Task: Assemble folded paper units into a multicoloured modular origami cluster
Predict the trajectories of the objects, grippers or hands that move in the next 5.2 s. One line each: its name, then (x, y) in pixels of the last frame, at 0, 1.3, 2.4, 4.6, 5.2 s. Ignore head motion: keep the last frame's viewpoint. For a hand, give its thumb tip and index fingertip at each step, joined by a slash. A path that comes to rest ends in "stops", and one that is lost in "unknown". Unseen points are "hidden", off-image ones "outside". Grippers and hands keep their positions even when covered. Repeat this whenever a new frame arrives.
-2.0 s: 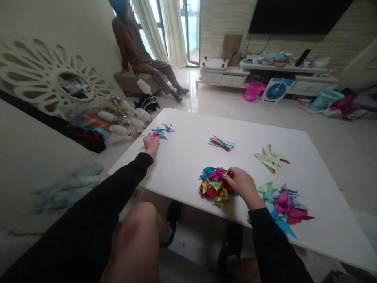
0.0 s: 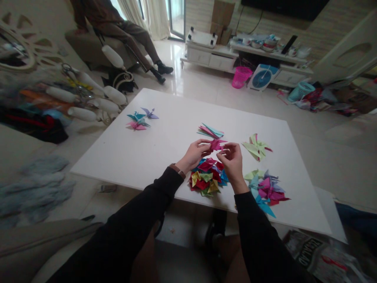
magenta paper crane: (217, 145) (218, 149) (247, 170) (256, 174) (256, 174)
light pink paper crane: (136, 126) (136, 126) (136, 126) (137, 127) (211, 165)
left hand: (213, 146)/(210, 144) (215, 149)/(213, 148) (206, 149)/(207, 147) (144, 132)/(141, 127) (205, 159)/(208, 157)
right hand: (218, 153)/(226, 147) (220, 150)/(220, 151) (254, 172)/(254, 172) (230, 162)/(229, 162) (233, 171)/(232, 167)

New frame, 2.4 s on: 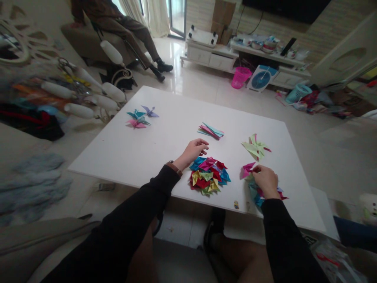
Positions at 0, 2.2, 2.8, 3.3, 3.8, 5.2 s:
magenta paper crane: (247, 170) (255, 173) stops
light pink paper crane: (135, 124) (137, 125) (214, 167) (227, 162) (225, 165) (220, 163)
left hand: (207, 148)/(208, 146) (144, 130)/(141, 125) (206, 158)/(209, 156) (221, 159)/(215, 153) (220, 159)/(216, 149) (220, 158)/(212, 153)
right hand: (253, 172)/(253, 172) (230, 161)/(230, 161) (234, 170)/(233, 167) (230, 157)/(229, 156) (224, 158)/(222, 159) (224, 160)/(225, 157)

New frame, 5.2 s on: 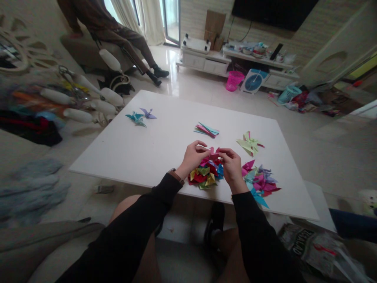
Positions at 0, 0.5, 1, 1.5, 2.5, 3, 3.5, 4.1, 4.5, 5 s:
light pink paper crane: (213, 153) (213, 152) (213, 153) (214, 155) (214, 155) (214, 155) (214, 155) (213, 154) (212, 154) (236, 162)
left hand: (214, 151)/(207, 148) (214, 150)/(207, 147) (215, 152)/(210, 149) (218, 157)/(211, 151) (218, 160)/(212, 151) (217, 155)/(212, 151) (214, 151)/(210, 150) (212, 151)/(207, 150) (210, 152)/(208, 151) (205, 150)/(204, 149)
right hand: (218, 153)/(219, 151) (217, 152)/(218, 151) (219, 152)/(219, 151) (219, 153)/(220, 151) (219, 153)/(219, 151) (219, 152)/(219, 151) (219, 152)/(219, 151) (218, 152)/(219, 150) (217, 152)/(218, 151) (240, 164)/(238, 164)

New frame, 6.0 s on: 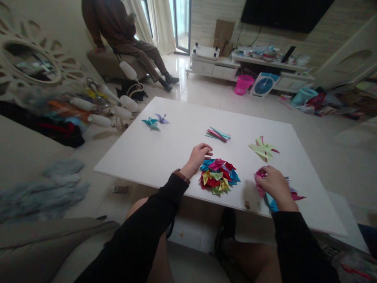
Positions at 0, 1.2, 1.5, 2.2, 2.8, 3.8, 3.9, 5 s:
pale blue paper crane: (154, 127) (169, 127) (172, 127) (232, 157) (226, 149) (224, 152) stops

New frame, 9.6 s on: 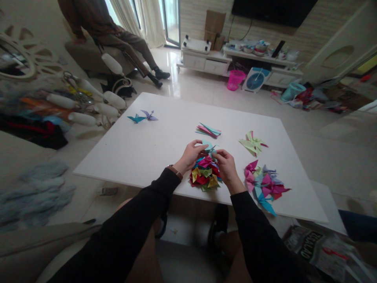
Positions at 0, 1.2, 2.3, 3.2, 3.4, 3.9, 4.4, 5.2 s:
pale blue paper crane: (210, 149) (209, 148) (264, 156) (265, 170) (262, 168) stops
lavender paper crane: (150, 116) (150, 116) (150, 116) (150, 116) (150, 116) (150, 116) (149, 114) (214, 159)
left hand: (210, 145)/(203, 143) (211, 146)/(203, 143) (206, 146)/(205, 147) (200, 142)/(199, 144) (198, 143)/(198, 143) (165, 131)/(163, 129) (162, 122)/(159, 119) (212, 154)/(205, 152)
right hand: (212, 154)/(216, 154) (212, 155)/(215, 154) (270, 158)/(270, 158) (266, 168)/(269, 168) (264, 163)/(268, 160) (229, 157)/(229, 155) (220, 157)/(219, 156) (224, 156)/(221, 157)

